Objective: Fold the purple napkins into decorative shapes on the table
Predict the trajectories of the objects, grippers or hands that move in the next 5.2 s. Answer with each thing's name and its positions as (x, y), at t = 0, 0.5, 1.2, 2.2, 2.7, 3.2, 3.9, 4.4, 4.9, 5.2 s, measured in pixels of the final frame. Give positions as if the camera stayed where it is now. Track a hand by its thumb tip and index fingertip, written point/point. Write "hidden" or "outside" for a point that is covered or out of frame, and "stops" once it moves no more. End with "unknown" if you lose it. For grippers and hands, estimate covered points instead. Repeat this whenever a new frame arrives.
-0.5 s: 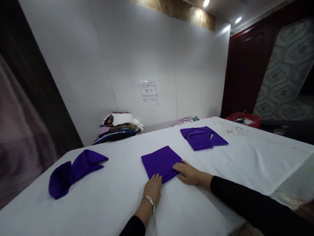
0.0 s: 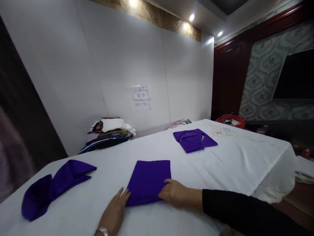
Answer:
purple cloth napkin: (149, 180) (148, 188) (150, 192) (146, 188) (137, 191) (134, 191) (130, 198) (129, 196) stops
left hand: (116, 211)/(130, 193) (132, 200)/(129, 188) (140, 202)/(132, 190) (160, 218)/(164, 211) (108, 233)/(117, 221) (141, 211)/(147, 203) (130, 225)/(130, 208) (107, 222)/(104, 211) (105, 221)/(99, 215) (96, 235)/(95, 225)

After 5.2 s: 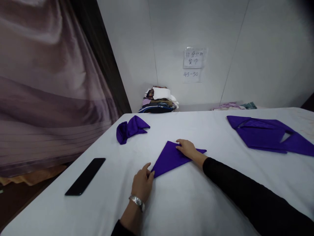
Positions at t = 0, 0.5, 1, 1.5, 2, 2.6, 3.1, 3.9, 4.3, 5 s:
left hand: (152, 171)/(151, 164) (151, 170)/(150, 165) (150, 178)/(151, 178) (148, 177)/(150, 180) (179, 160)/(174, 151) unknown
right hand: (177, 147)/(176, 142) (176, 147)/(176, 143) (177, 147)/(177, 142) (177, 147)/(177, 142) (177, 146)/(176, 141) (202, 141)/(200, 139) (187, 167)/(182, 154) (189, 168)/(183, 156) (190, 168)/(183, 156) (180, 148)/(178, 143)

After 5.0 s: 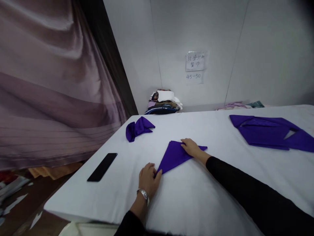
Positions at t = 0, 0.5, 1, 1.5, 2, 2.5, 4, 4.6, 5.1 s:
purple cloth napkin: (176, 155) (174, 156) (175, 152) (176, 152) (182, 164) (185, 172) (185, 158) stops
left hand: (159, 171)/(157, 175) (157, 174)/(158, 175) (156, 173)/(157, 174) (156, 176)/(162, 171) (182, 194)/(187, 193) (179, 171)/(181, 168) (173, 153)/(174, 155) (171, 155)/(171, 153) (168, 157)/(170, 152)
right hand: (182, 144)/(180, 141) (179, 146)/(175, 144) (170, 165)/(167, 155) (171, 169)/(167, 157) (188, 191)/(181, 186) (195, 197)/(185, 196) (193, 146)/(190, 138) (193, 146)/(191, 140) (194, 145)/(191, 145)

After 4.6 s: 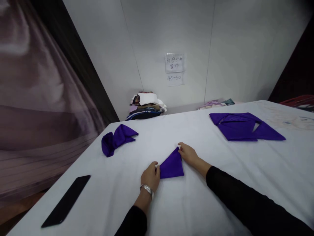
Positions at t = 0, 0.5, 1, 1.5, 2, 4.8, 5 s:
left hand: (158, 166)/(158, 164) (155, 169)/(156, 162) (176, 172)/(171, 160) (176, 172)/(172, 159) (165, 189)/(155, 172) (174, 169)/(167, 157) (176, 169)/(167, 157)
right hand: (180, 151)/(178, 145) (180, 150)/(178, 150) (178, 149)/(175, 145) (167, 156)/(165, 149) (168, 156)/(166, 149) (167, 153)/(165, 146) (172, 143)/(170, 139)

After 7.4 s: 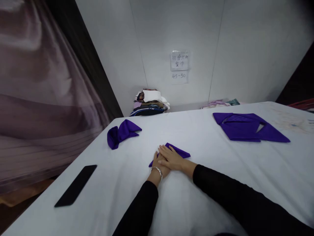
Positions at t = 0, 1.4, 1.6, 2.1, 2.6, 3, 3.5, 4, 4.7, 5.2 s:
purple cloth napkin: (171, 152) (168, 155) (169, 155) (169, 155) (172, 154) (172, 155) (162, 153) (168, 150) (167, 153) (171, 154)
left hand: (172, 162)/(171, 150) (154, 168)/(152, 160) (153, 166)/(154, 163) (148, 168)/(151, 166) (178, 158)/(173, 147) (179, 159)/(172, 148) (175, 160)/(174, 147) (175, 158)/(170, 147) (162, 163)/(155, 152) (175, 158)/(169, 147)
right hand: (159, 162)/(158, 149) (181, 162)/(179, 149) (181, 163)/(179, 149) (181, 162)/(179, 149) (180, 162)/(179, 149) (179, 161)/(178, 148) (164, 156)/(163, 145) (172, 159)/(171, 145) (175, 160)/(173, 147) (176, 162)/(174, 150)

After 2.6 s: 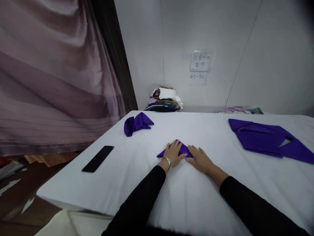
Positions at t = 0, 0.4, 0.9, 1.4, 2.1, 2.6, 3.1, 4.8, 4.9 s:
purple cloth napkin: (180, 150) (180, 151) (171, 147) (176, 146) (175, 148) (178, 149) (176, 150) (176, 147) (176, 146)
left hand: (185, 154)/(182, 144) (185, 156)/(181, 144) (182, 156)/(183, 144) (182, 155)/(179, 143) (169, 156)/(164, 146) (183, 154)/(177, 142) (175, 155)/(168, 145) (160, 152)/(161, 150) unknown
right hand: (187, 159)/(187, 147) (186, 157)/(186, 145) (172, 149)/(172, 139) (180, 153)/(180, 141) (182, 156)/(182, 144) (183, 158)/(182, 147) (182, 158)/(181, 146) (183, 156)/(182, 142) (183, 155)/(182, 142)

